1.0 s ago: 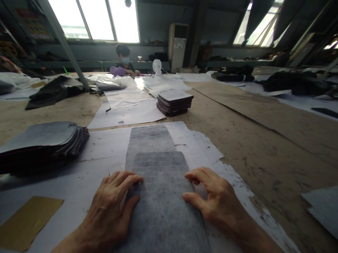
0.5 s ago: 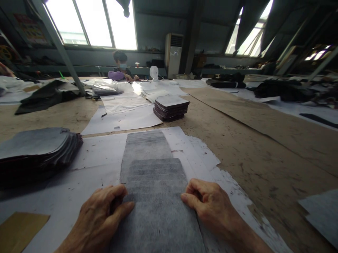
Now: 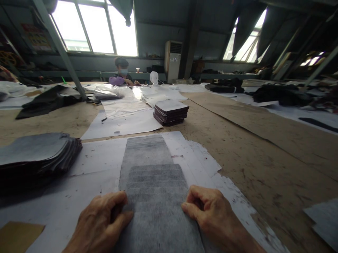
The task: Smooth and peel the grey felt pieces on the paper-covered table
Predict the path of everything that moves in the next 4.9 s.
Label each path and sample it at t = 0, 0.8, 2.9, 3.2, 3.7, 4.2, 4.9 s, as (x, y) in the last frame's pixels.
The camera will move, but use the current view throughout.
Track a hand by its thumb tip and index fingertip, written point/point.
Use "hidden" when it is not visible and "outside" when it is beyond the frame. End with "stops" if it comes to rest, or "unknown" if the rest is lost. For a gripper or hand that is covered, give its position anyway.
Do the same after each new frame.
fanned stack of grey felt pieces: (158, 212) (156, 219) hidden hidden hidden hidden hidden
left hand: (129, 209)/(123, 214) (125, 210)/(123, 190) outside outside outside outside outside
right hand: (187, 204)/(193, 211) (174, 183)/(172, 179) unknown

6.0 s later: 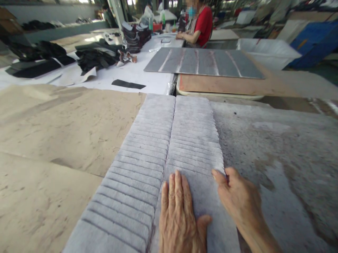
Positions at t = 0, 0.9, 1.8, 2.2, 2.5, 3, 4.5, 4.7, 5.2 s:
left hand: (204, 215)/(187, 181) (205, 207)/(188, 178) (187, 168)/(185, 149) (181, 161)/(179, 149) (176, 155)/(169, 158) (173, 154)/(168, 160) (175, 150)/(170, 157) (174, 150)/(170, 146) (200, 206)/(191, 168)
right hand: (216, 172)/(222, 180) (218, 171)/(228, 169) (208, 174)/(206, 158) (208, 170)/(213, 160) (212, 168)/(222, 175) (216, 167)/(227, 179) (214, 165)/(225, 174) (215, 165)/(224, 174) (217, 168)/(223, 161)

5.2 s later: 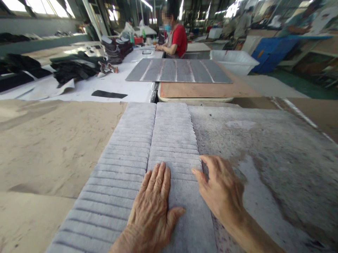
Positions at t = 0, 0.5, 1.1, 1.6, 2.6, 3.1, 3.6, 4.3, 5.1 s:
fanned stack of grey felt pieces: (181, 197) (175, 204) (175, 205) (175, 206) (178, 208) (181, 214) (178, 210) (181, 211) (183, 208)
left hand: (181, 212)/(170, 173) (165, 182)/(162, 166) (158, 176)/(152, 177) (150, 177)/(145, 188) (161, 194)/(161, 172) (178, 224)/(175, 184) unknown
right hand: (195, 169)/(199, 161) (190, 178)/(198, 182) (189, 179)/(198, 183) (197, 183)/(209, 196) (196, 184)/(206, 195) (199, 188)/(205, 192) (184, 211)/(190, 182) (196, 187)/(213, 201) (198, 192)/(203, 175)

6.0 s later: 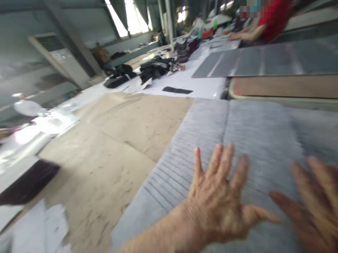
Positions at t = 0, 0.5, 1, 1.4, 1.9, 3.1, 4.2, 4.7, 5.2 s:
left hand: (275, 219)/(241, 157) outside/(87, 251) outside outside outside outside outside outside outside

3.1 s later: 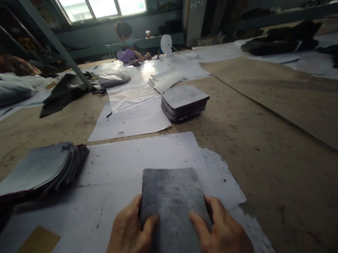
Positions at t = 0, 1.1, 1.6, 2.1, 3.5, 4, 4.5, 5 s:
fanned stack of grey felt pieces: (173, 214) (172, 244) (169, 240) (168, 240) (156, 241) (155, 234) (153, 238) outside
left hand: (154, 212)/(148, 199) (165, 199)/(168, 173) (166, 200)/(168, 173) (166, 201)/(168, 173) (165, 194)/(168, 173) (162, 190)/(169, 173) (162, 191)/(168, 173) (159, 219)/(156, 205)

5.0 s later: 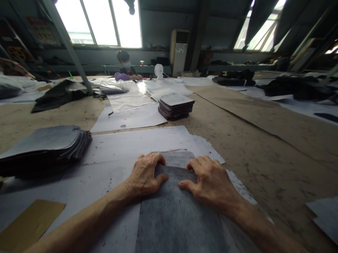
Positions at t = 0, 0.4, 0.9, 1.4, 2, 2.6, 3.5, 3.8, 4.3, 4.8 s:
fanned stack of grey felt pieces: (174, 207) (176, 202) (174, 198) stops
left hand: (165, 176)/(163, 167) (155, 171)/(150, 176) (156, 173)/(150, 180) (154, 175)/(151, 169) (154, 169)/(151, 166) (156, 171)/(147, 178) (153, 173)/(152, 167) (153, 173)/(152, 168) (154, 173)/(148, 173) (152, 169)/(147, 176)
right hand: (182, 182)/(189, 171) (197, 174)/(204, 184) (196, 176)/(202, 185) (197, 175)/(197, 169) (194, 170)/(204, 180) (194, 172)/(202, 180) (195, 173)/(192, 164) (193, 174)/(190, 168) (194, 175)/(195, 167) (192, 171)/(200, 180)

